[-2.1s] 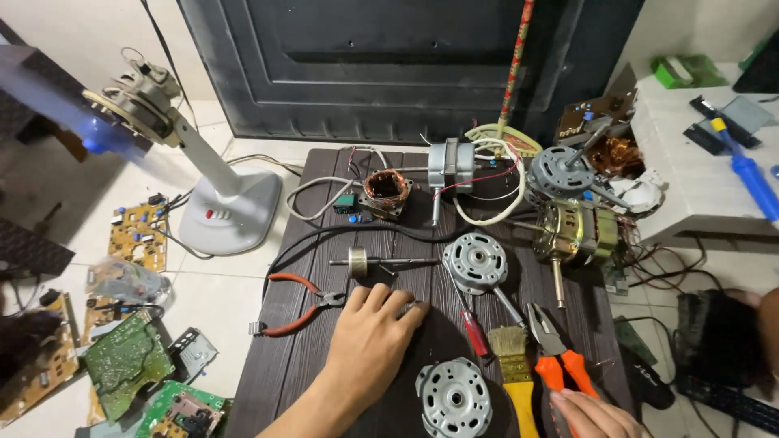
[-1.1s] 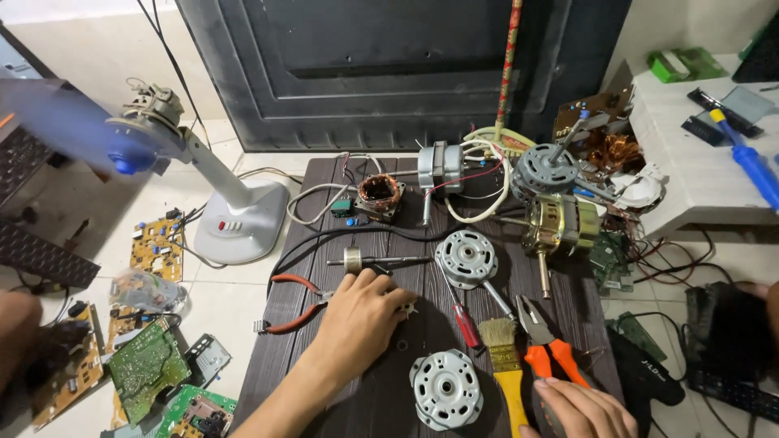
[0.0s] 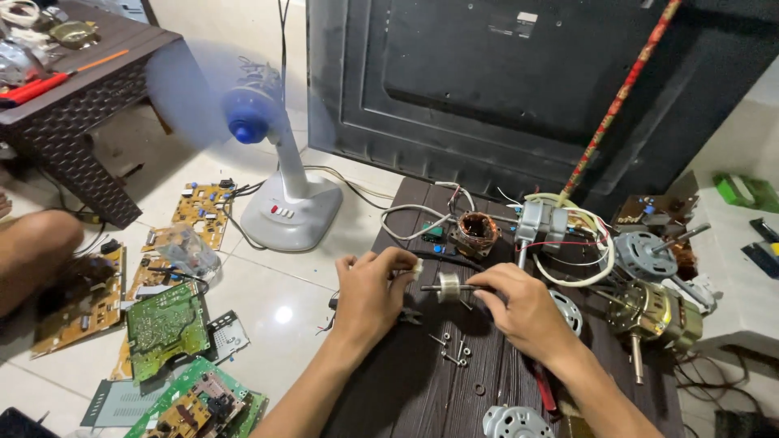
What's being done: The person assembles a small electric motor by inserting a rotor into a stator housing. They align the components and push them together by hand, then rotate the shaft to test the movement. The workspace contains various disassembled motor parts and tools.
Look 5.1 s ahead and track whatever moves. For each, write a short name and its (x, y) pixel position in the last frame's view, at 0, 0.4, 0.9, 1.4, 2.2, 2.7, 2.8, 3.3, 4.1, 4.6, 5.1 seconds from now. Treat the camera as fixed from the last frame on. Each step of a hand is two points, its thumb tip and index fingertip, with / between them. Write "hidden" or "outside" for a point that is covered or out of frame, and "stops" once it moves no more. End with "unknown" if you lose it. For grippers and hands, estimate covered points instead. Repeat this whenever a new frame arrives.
metal rotor with shaft: (449, 287) (501, 287) (538, 293) (538, 305) (531, 308) (556, 327) (554, 327) (543, 312) (539, 317) (561, 308) (559, 319)
white plastic star-shaped spacer: (416, 268) (460, 276) (501, 281) (520, 302) (513, 305) (546, 329) (545, 329) (528, 310) (521, 314) (491, 283) (503, 296)
left hand: (410, 278)/(415, 262) (457, 285)/(460, 274) (496, 291)/(501, 279) (522, 315)/(521, 294) (505, 311)/(506, 298) (552, 352)/(534, 318) (556, 351)/(534, 319) (528, 320)/(521, 306) (512, 323)/(516, 309) (488, 293)/(490, 278) (501, 305)/(501, 290)
right hand: (477, 291)/(467, 284) (532, 305)/(524, 287) (569, 315)/(562, 295) (568, 323)/(563, 304) (560, 327)/(556, 309) (555, 339)/(543, 320) (556, 339)/(539, 324) (569, 325)/(560, 311) (569, 330)/(566, 313) (591, 325)/(599, 309) (583, 334)/(591, 316)

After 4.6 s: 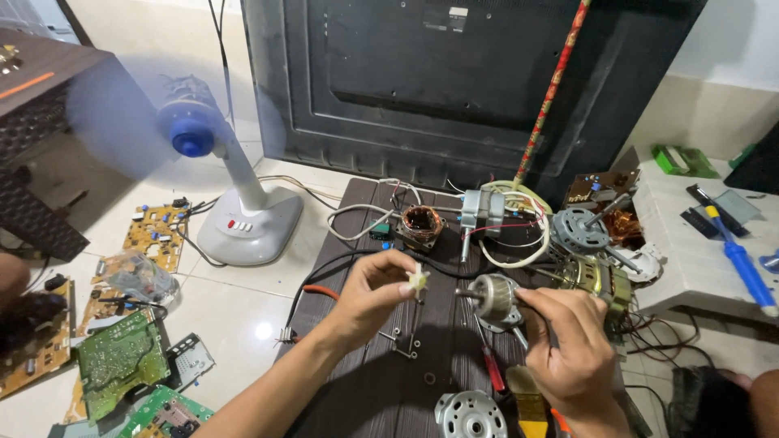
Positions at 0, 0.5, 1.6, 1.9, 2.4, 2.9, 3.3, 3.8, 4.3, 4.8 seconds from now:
metal rotor with shaft: (492, 297) (485, 309) (467, 308) (465, 309) (471, 310) (473, 323) (466, 315) (465, 311) (469, 295) (461, 300)
white plastic star-shaped spacer: (419, 281) (432, 292) (451, 307) (450, 307) (456, 310) (459, 322) (453, 312) (452, 307) (457, 291) (449, 296)
left hand: (415, 291)/(418, 276) (430, 301)/(431, 287) (448, 317)/(447, 299) (446, 317)/(444, 302) (452, 324)/(451, 303) (457, 340)/(453, 305) (444, 318)/(443, 303) (448, 312)/(443, 304) (412, 263)/(410, 272) (443, 310)/(447, 284)
right hand: (523, 310)/(528, 294) (511, 321)/(517, 302) (499, 315)/(495, 302) (495, 318)/(490, 303) (499, 321)/(493, 307) (501, 327)/(490, 317) (495, 329)/(497, 317) (496, 321)/(497, 312) (493, 315)/(498, 303) (488, 320)/(494, 311)

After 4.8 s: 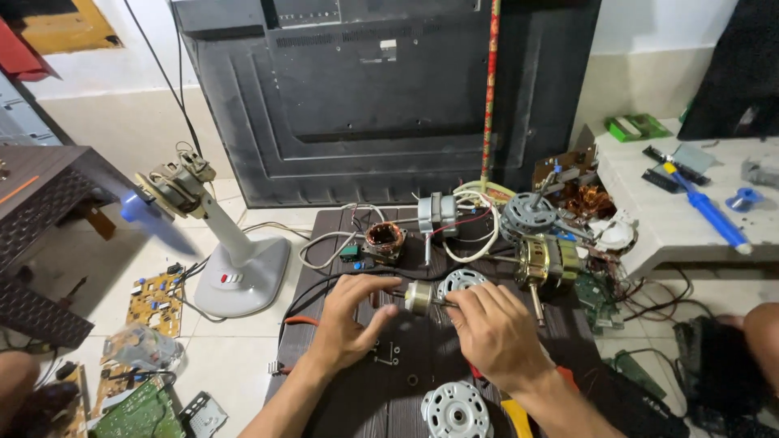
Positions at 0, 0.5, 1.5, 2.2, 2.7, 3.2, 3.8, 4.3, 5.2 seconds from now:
metal rotor with shaft: (419, 297) (415, 308) (412, 310) (415, 308) (455, 274) (466, 258) (458, 259) (433, 285) (420, 299)
white plastic star-shaped spacer: (408, 296) (402, 308) (400, 310) (401, 308) (381, 282) (408, 304) (401, 299) (397, 299) (410, 303)
left hand: (397, 308)/(398, 284) (402, 314)/(402, 292) (396, 307)/(393, 306) (400, 308)/(398, 304) (376, 284)/(375, 282) (397, 298)/(398, 300) (393, 296)/(395, 298) (394, 294)/(395, 292) (409, 310)/(402, 307)
right hand: (447, 309)/(450, 299) (441, 314)/(445, 308) (440, 317)/(442, 310) (442, 315)/(447, 312) (485, 284)/(485, 275) (437, 286)/(435, 267) (424, 278)/(423, 272) (433, 284)/(427, 268) (421, 300)/(417, 284)

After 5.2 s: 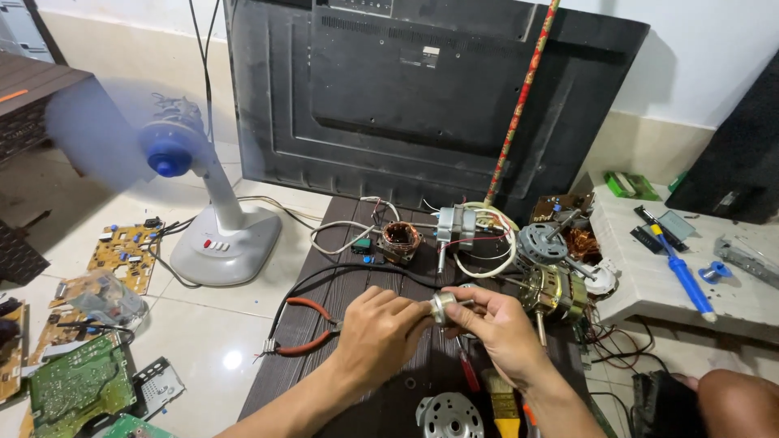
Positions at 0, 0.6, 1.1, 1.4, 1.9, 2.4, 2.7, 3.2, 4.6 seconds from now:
metal rotor with shaft: (444, 308) (450, 300) (452, 309) (443, 312) (349, 256) (373, 275) (404, 298) (409, 306) (408, 323)
white plastic star-shaped spacer: (436, 309) (443, 301) (453, 309) (444, 310) (347, 251) (376, 270) (410, 296) (417, 305) (418, 322)
small dark washer: (410, 383) (410, 383) (410, 383) (410, 383) (410, 383) (453, 323) (481, 283) (493, 284) (486, 297)
left hand: (434, 317)/(427, 311) (440, 313)/(428, 299) (453, 335)/(443, 294) (454, 337)/(445, 288) (347, 255)/(345, 233) (390, 277)/(381, 264) (421, 313)/(414, 283) (428, 328)/(416, 286) (429, 348)/(409, 300)
right hand: (446, 308)/(439, 291) (460, 305)/(449, 284) (473, 295)/(445, 306) (461, 301)/(439, 309) (418, 360)/(419, 353) (418, 372)/(415, 364) (484, 297)/(487, 277) (494, 295)/(499, 276) (489, 310)/(484, 289)

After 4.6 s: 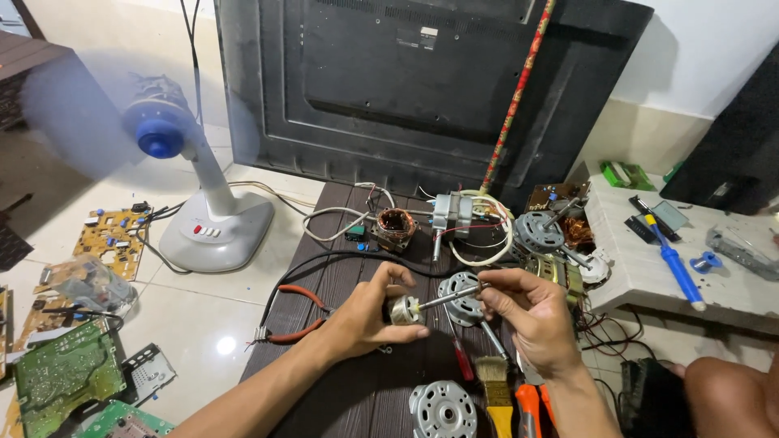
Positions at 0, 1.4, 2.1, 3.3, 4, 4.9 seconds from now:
metal rotor with shaft: (404, 310) (409, 308) (423, 310) (517, 296) (519, 301) (484, 307)
white plastic star-shaped spacer: (414, 309) (419, 305) (429, 304) (518, 283) (517, 286) (477, 294)
silver perforated motor end cover: (443, 411) (443, 411) (443, 411) (460, 432) (459, 380) (365, 268)
left hand: (425, 335)/(405, 288) (424, 331)/(411, 284) (441, 325)/(421, 283) outside/(484, 409) outside/(482, 358) (327, 246)/(381, 258)
right hand: (485, 298)/(480, 277) (420, 332)/(432, 276) (416, 328)/(437, 300) (496, 298)/(509, 270) (497, 296)/(528, 273) (460, 308)/(493, 288)

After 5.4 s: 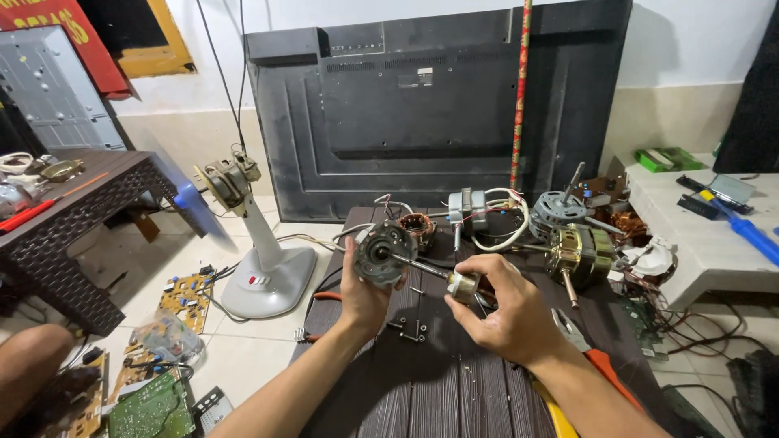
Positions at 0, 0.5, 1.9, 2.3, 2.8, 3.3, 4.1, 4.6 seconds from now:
metal rotor with shaft: (461, 286) (458, 290) (464, 321) (460, 324) hidden hidden hidden hidden
silver perforated motor end cover: (381, 253) (390, 247) (401, 256) (416, 273) (440, 298) (440, 298) (439, 293) (442, 292)
left hand: (349, 239)/(397, 239) (367, 240)/(382, 243) (368, 241)/(419, 244) (383, 250)/(433, 261) (416, 263)/(444, 287) (417, 261)/(443, 289) (414, 261)/(435, 287) (419, 262)/(442, 286)
right hand: (451, 300)/(461, 271) (446, 301)/(457, 274) (447, 342)/(469, 302) (467, 294)/(475, 284) (436, 308)/(444, 278) (437, 308)/(446, 280) (438, 302)/(444, 280) (437, 300)/(453, 274)

